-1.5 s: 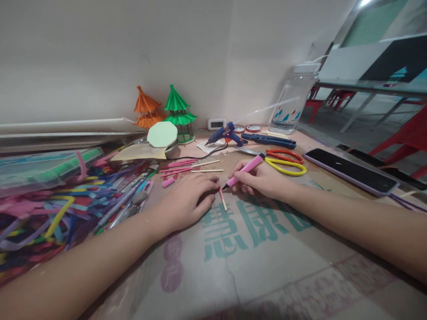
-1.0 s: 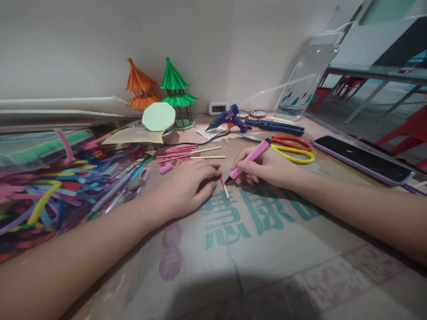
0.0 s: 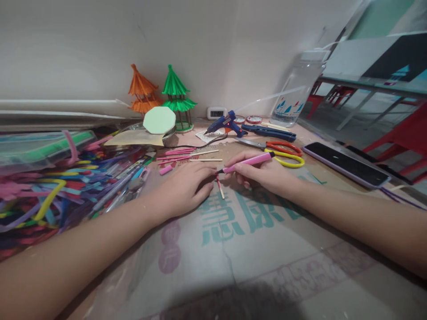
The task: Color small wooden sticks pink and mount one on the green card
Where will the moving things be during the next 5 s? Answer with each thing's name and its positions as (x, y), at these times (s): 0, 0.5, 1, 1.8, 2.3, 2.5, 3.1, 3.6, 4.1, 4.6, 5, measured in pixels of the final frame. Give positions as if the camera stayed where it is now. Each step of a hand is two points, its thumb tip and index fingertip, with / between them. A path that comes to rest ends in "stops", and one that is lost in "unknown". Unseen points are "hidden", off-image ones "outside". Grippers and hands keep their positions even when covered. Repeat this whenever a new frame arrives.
right hand: (231, 166)/(226, 168) (229, 168)/(235, 172) (227, 171)/(232, 171) (226, 173)/(233, 173) (227, 173)/(234, 174) (227, 174)/(233, 174) (227, 176)/(234, 175) (226, 171)/(233, 172) (226, 175)/(233, 174) stops

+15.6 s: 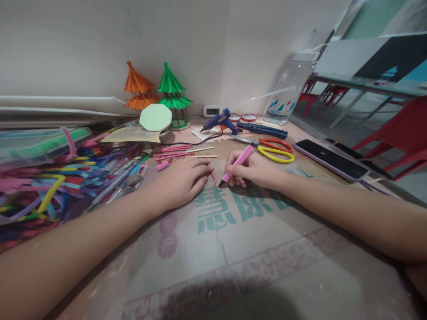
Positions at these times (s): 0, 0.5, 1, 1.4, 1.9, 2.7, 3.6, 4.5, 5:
right hand: (222, 173)/(229, 172) (224, 175)/(230, 173) (223, 175)/(230, 172) (222, 173)/(230, 172) (221, 164)/(227, 165) (224, 175)/(230, 173) (223, 164)/(227, 165) (226, 172)/(230, 173) (225, 170)/(230, 172)

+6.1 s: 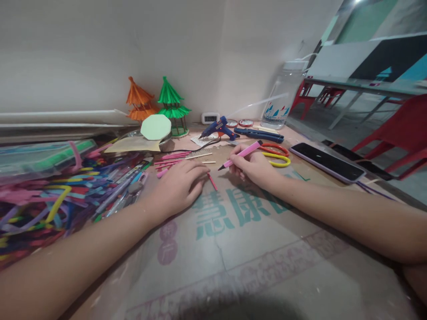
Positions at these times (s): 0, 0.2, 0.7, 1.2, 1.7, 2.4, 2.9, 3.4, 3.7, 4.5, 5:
pink marker: (240, 156) (241, 153) (235, 165) (234, 168) (235, 168) (243, 159) (238, 159) (234, 165) (239, 158) (235, 159) (232, 159)
small wooden stick: (212, 181) (210, 188) (188, 155) hidden hidden hidden hidden hidden hidden hidden hidden
small wooden stick: (202, 162) (202, 162) (202, 162) (202, 162) (202, 162) (185, 156) (215, 186) (218, 186) stops
left hand: (203, 181)/(210, 174) (209, 187)/(215, 186) (185, 164)/(191, 162) (193, 164)/(192, 167) (188, 164)/(188, 168) (179, 152)/(184, 147) (214, 190)/(219, 191) (217, 197)/(227, 194) (213, 195)/(223, 194) (212, 195)/(223, 190) (212, 195)/(223, 190)
right hand: (227, 157)/(231, 161) (229, 155)/(232, 158) (224, 170)/(223, 170) (223, 174)/(220, 174) (223, 173)/(221, 174) (230, 158)/(226, 163) (226, 159)/(221, 162) (221, 168)/(216, 168) (225, 158)/(222, 162) (221, 162)/(226, 162) (221, 162)/(225, 163)

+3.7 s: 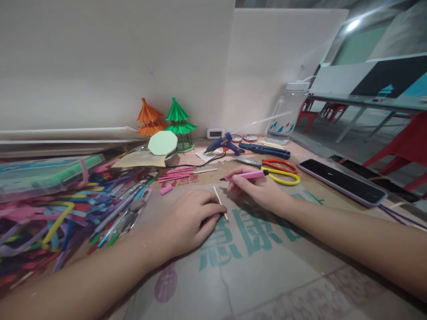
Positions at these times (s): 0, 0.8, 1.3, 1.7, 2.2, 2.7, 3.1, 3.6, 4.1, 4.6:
right hand: (231, 176)/(227, 180) (227, 179)/(231, 180) (226, 179)/(230, 180) (228, 181)/(231, 182) (226, 186)/(232, 187) (226, 183)/(233, 184) (225, 179)/(231, 181) (224, 177)/(230, 179) (225, 181)/(231, 183) (226, 186)/(233, 187)

